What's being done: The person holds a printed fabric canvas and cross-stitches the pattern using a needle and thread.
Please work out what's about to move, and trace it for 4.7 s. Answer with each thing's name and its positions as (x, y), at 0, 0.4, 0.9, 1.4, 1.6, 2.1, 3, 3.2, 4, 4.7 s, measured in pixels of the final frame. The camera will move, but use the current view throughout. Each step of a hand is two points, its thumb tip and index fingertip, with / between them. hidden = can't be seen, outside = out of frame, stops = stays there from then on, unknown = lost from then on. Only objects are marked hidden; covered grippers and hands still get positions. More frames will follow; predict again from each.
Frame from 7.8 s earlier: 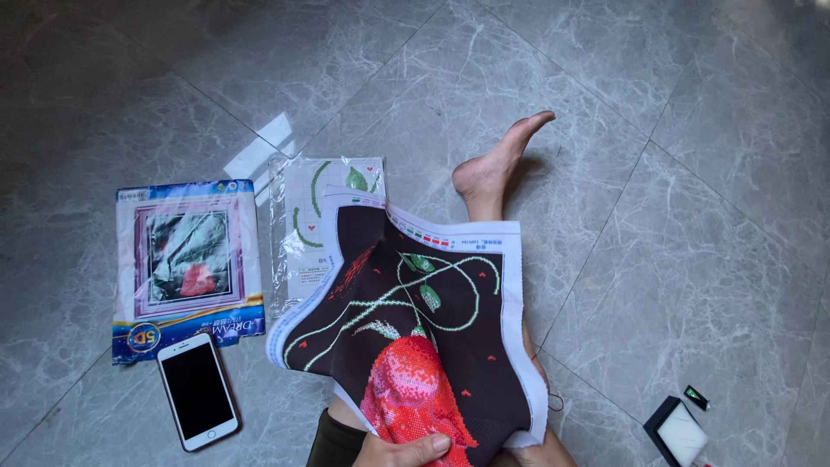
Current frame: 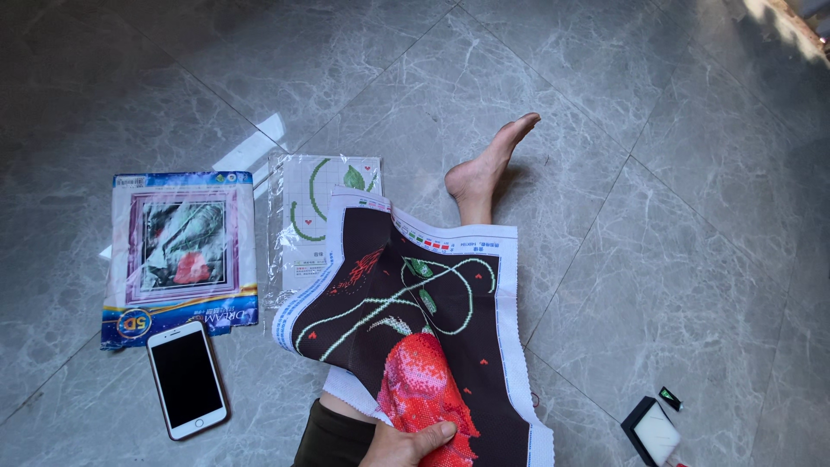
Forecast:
printed cross-stitch canvas with red rose: (415, 327) (415, 327) (416, 327) (412, 324) (400, 316) (404, 322) (401, 321) (401, 319) (406, 330) (401, 329)
needle with red thread: hidden hidden hidden hidden hidden (495, 391) (454, 395) (459, 387) (612, 213) (457, 422)
left hand: (455, 422)/(431, 388) (454, 423)/(432, 386) (454, 422)/(430, 384) (451, 410)/(415, 371) (454, 396)/(420, 362) (455, 405)/(432, 373) (436, 402)/(416, 375) (440, 404)/(418, 374) (444, 420)/(406, 392) (446, 432)/(426, 398)

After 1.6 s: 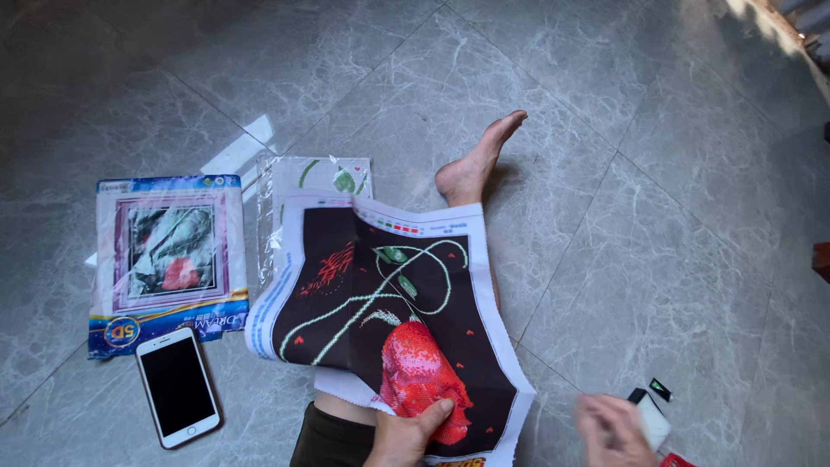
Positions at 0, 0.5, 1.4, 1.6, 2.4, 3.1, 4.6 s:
needle with red thread: hidden (489, 391) (448, 396) (453, 388) (600, 213) (452, 423) (455, 424)
left hand: (449, 397)/(414, 364) (449, 406)/(427, 374) (431, 404)/(411, 377) (435, 405)/(413, 376) (439, 422)/(401, 395) (441, 433)/(421, 400) (445, 440)/(421, 408)
right hand: (566, 413)/(564, 401) (493, 399)/(488, 401) (446, 417)/(449, 408) (459, 384)/(463, 388) (618, 204)/(634, 169) (468, 436)/(454, 424) (465, 454)/(454, 449)

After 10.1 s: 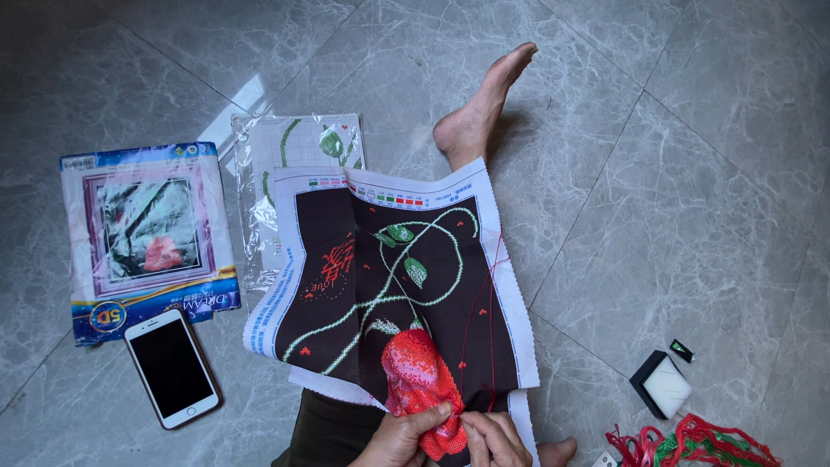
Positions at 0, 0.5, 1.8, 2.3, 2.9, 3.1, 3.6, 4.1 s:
printed cross-stitch canvas with red rose: (397, 309) (397, 307) (401, 310) (405, 299) (406, 300) (406, 299) (415, 297) (417, 294)
needle with red thread: (462, 410) (462, 410) (503, 384) (505, 394) (497, 393) (497, 394) (497, 397) (492, 398)
left hand: (448, 408)/(443, 391) (448, 405)/(443, 384) (480, 386)/(478, 367) (478, 391)/(473, 371) (474, 391)/(467, 373) (473, 390)/(466, 372) (475, 394)/(484, 392) (479, 395)/(486, 390)
right hand: (466, 420)/(461, 415) (466, 419)/(461, 416) (512, 396)/(501, 383) (506, 403)/(504, 398) (503, 409)/(498, 398) (503, 411)/(499, 400) (504, 410)/(498, 399) (495, 409)/(493, 401)

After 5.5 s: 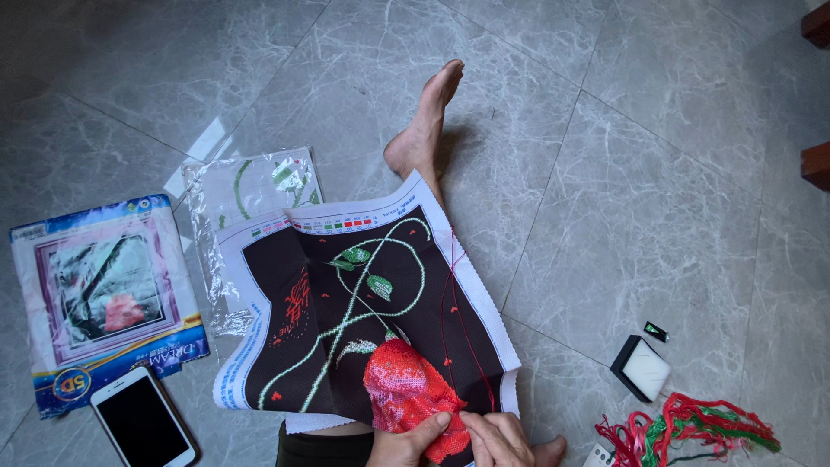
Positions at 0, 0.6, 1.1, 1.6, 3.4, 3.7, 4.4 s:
printed cross-stitch canvas with red rose: (373, 323) (368, 326) (370, 326) (371, 326) hidden (391, 352) (365, 295)
needle with red thread: (462, 413) (457, 413) (454, 412) (454, 413) hidden (466, 465) (349, 359)

